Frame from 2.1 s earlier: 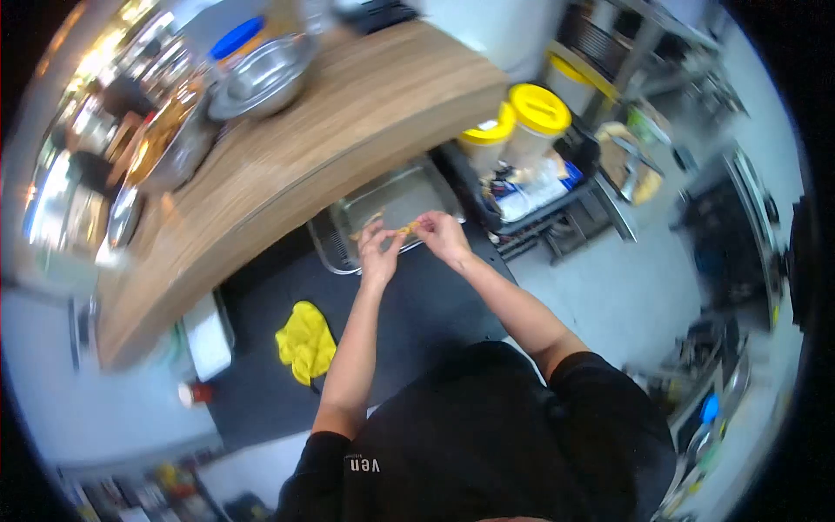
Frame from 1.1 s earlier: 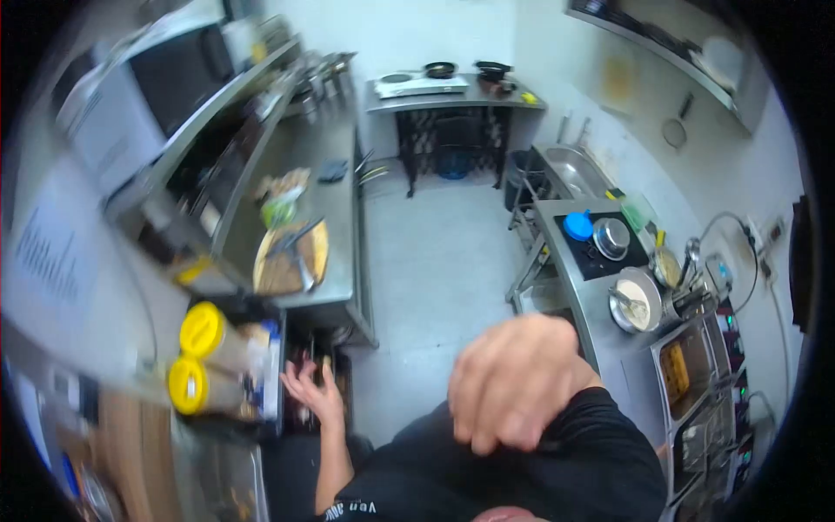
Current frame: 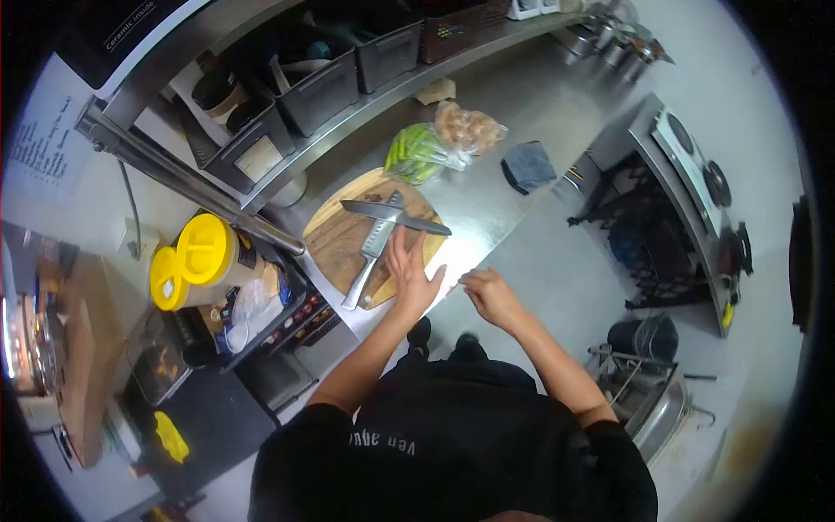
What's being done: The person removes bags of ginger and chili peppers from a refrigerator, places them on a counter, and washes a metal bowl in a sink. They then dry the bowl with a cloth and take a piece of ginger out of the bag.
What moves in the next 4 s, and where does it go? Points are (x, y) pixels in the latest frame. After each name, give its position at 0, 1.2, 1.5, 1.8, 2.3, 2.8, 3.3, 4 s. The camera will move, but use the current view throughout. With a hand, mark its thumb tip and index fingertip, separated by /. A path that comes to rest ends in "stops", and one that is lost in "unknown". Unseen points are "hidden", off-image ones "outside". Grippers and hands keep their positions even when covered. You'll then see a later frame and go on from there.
left hand: (442, 264)/(421, 231) (367, 290)/(359, 275) (355, 278)/(335, 263) (348, 332)/(314, 332) (311, 381)/(286, 398) (143, 501)/(136, 515) (65, 411)/(54, 411) (64, 413)/(61, 417)
right hand: (471, 288)/(465, 279) (413, 236)/(401, 213) (420, 234)/(403, 218) (405, 241)/(395, 224) (407, 241)/(396, 223) (274, 345)/(263, 341) (258, 389)/(258, 383) (272, 401)/(282, 396)

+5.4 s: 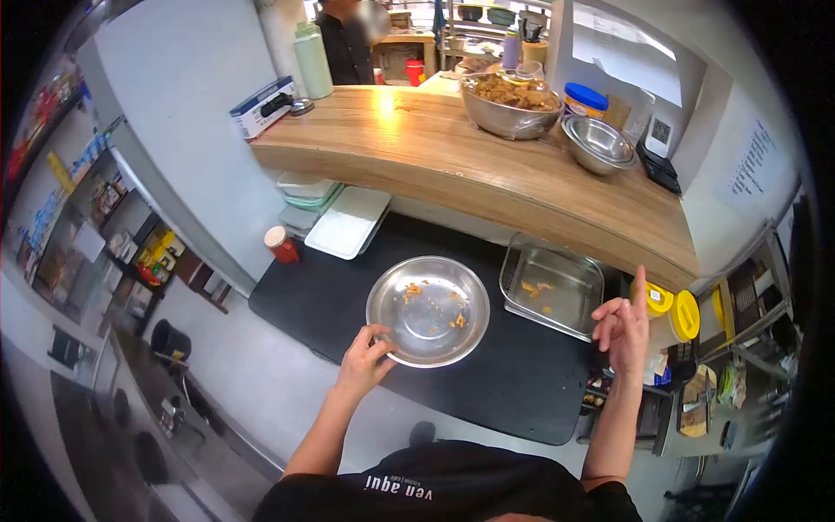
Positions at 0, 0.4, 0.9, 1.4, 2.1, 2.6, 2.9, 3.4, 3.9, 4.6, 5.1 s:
shallow metal bowl: (428, 311) (555, 330) (661, 426) (708, 474) hidden hidden hidden hidden hidden hidden hidden
left hand: (396, 358)/(394, 346) (485, 350)/(495, 343) (645, 405)/(662, 386) (711, 464)/(709, 456) unknown
right hand: (624, 299)/(638, 268) (586, 357)/(592, 344) (682, 453)/(670, 445) (707, 498)/(698, 492) unknown

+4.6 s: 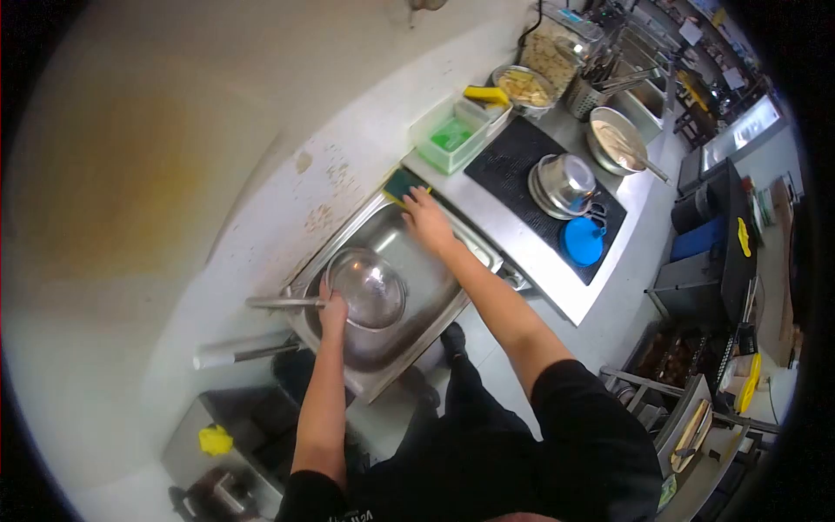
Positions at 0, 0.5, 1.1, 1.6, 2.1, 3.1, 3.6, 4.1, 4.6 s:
shallow metal bowl: (364, 288) (370, 284) (369, 291) (361, 304) (356, 296) (379, 289) (352, 286) (381, 317) (354, 296)
green and yellow sponge: (404, 187) (428, 130) (384, 295) (355, 316) (345, 317) (363, 269) (370, 308) (357, 262) (348, 331)
left hand: (338, 288)/(328, 270) (336, 280)/(330, 273) (339, 290)/(347, 284) (328, 294)/(335, 287) (322, 299)/(330, 291) (360, 278)/(366, 273) (340, 290)/(338, 281) (360, 298)/(364, 291) (327, 299)/(317, 289)
right hand: (404, 217)/(405, 195) (430, 136)/(429, 122) (387, 295)/(382, 282) (365, 330)/(359, 307) (353, 328)/(344, 316) (365, 269)/(367, 257) (374, 297)/(379, 283) (360, 262)/(361, 246) (356, 336)/(350, 324)

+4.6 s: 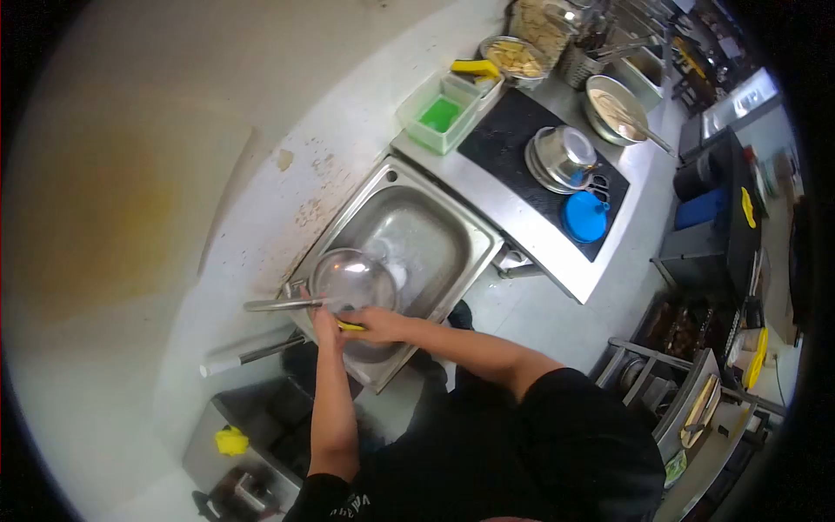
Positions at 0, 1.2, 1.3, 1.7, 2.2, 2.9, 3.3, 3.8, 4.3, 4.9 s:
shallow metal bowl: (354, 287) (356, 287) (350, 286) (358, 304) (349, 313) (374, 297) (354, 288) (368, 287) (354, 292) (368, 285)
green and yellow sponge: (350, 324) (348, 257) (378, 260) (341, 281) (395, 173) stops
left hand: (326, 293)/(315, 283) (332, 292)/(333, 288) (328, 297)/(327, 293) (332, 302)/(335, 297) (305, 318)/(315, 312) (380, 323)/(362, 301) (372, 268)/(352, 248) (383, 262)/(358, 240) (374, 284)/(353, 255) (336, 270)/(326, 262)
right hand: (357, 330)/(350, 318) (357, 269)/(354, 255) (372, 264)/(377, 251) (339, 270)/(351, 270) (363, 235)/(368, 226) (388, 261)/(381, 255) (388, 262)/(378, 262) (396, 259)/(392, 245) (390, 266)/(388, 253) (395, 248)/(390, 242)

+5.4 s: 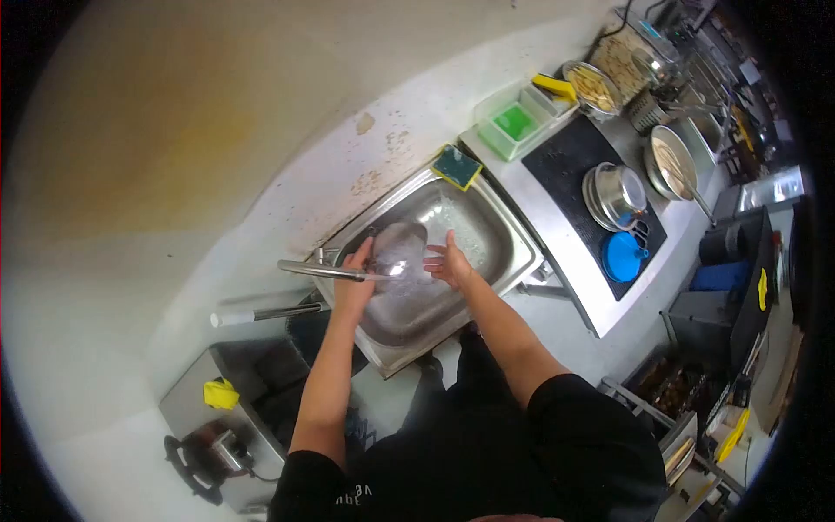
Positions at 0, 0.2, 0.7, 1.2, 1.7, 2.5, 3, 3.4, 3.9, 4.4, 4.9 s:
shallow metal bowl: (398, 258) (394, 269) (396, 264) (406, 284) (400, 262) (407, 282) (414, 275) (397, 261) (444, 209) hidden hidden
green and yellow sponge: (457, 167) (457, 167) (457, 167) (457, 167) (457, 167) (457, 167) (457, 167) (457, 167) (464, 174) (474, 183) hidden
curved metal faucet: (317, 269) (317, 269) (317, 269) (317, 269) (317, 269) (317, 269) (317, 269) (313, 261) (307, 240) (315, 269) hidden
left hand: (370, 266)/(370, 243) (365, 290)/(379, 265) (360, 283)/(368, 275) (418, 302)/(398, 278) (429, 251)/(417, 223) (401, 332)/(407, 312) (407, 268)/(406, 235) (353, 250)/(348, 239) (332, 249)/(328, 245) (371, 335)/(388, 321) (517, 386)/(535, 378)
right hand: (445, 227)/(428, 243) (427, 234)/(410, 252) (421, 213)/(411, 223) (425, 247)/(420, 253) (436, 229)/(431, 230) (426, 245)/(423, 250) (452, 259)/(447, 265) (423, 261)/(414, 234) (498, 223)/(497, 188) (520, 270)/(518, 250) (662, 381)/(671, 371)

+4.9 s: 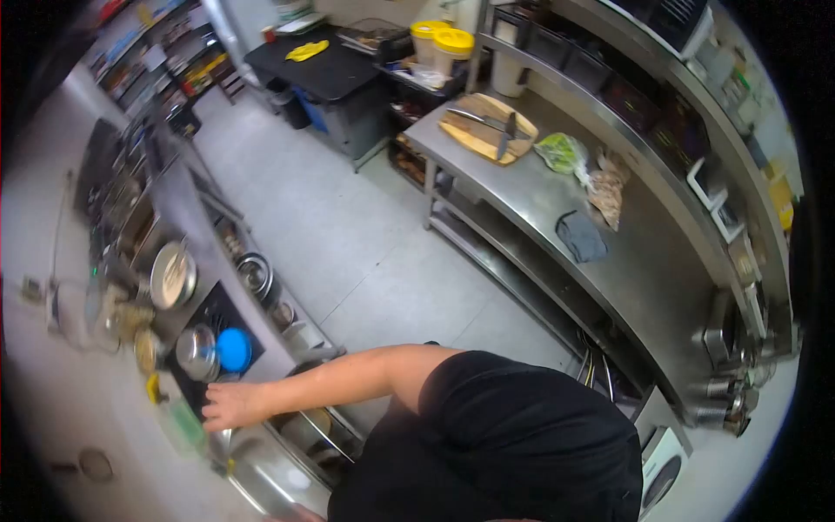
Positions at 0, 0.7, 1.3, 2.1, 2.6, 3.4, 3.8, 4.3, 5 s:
shallow metal bowl: hidden (464, 163) (548, 180) (605, 212) (631, 252) (612, 219) (571, 214) (566, 198) (566, 198)
gray cloth: (581, 236) (581, 236) (600, 216) (612, 237) stops
left hand: (281, 500)/(256, 507) (437, 137)/(448, 121) (534, 155)/(546, 141) (597, 183)/(620, 183) (593, 228)/(603, 205) (480, 153)/(476, 137) (448, 146)/(449, 129) (399, 70)/(402, 58) (366, 42)/(362, 42)
right hand: (226, 419)/(214, 418) (549, 211)/(567, 198) (610, 223)/(612, 219) (642, 210)/(658, 193) (649, 273)/(656, 251) (624, 228)/(624, 232) (590, 224)/(608, 239) (521, 109)/(527, 100) (435, 68)/(438, 63)

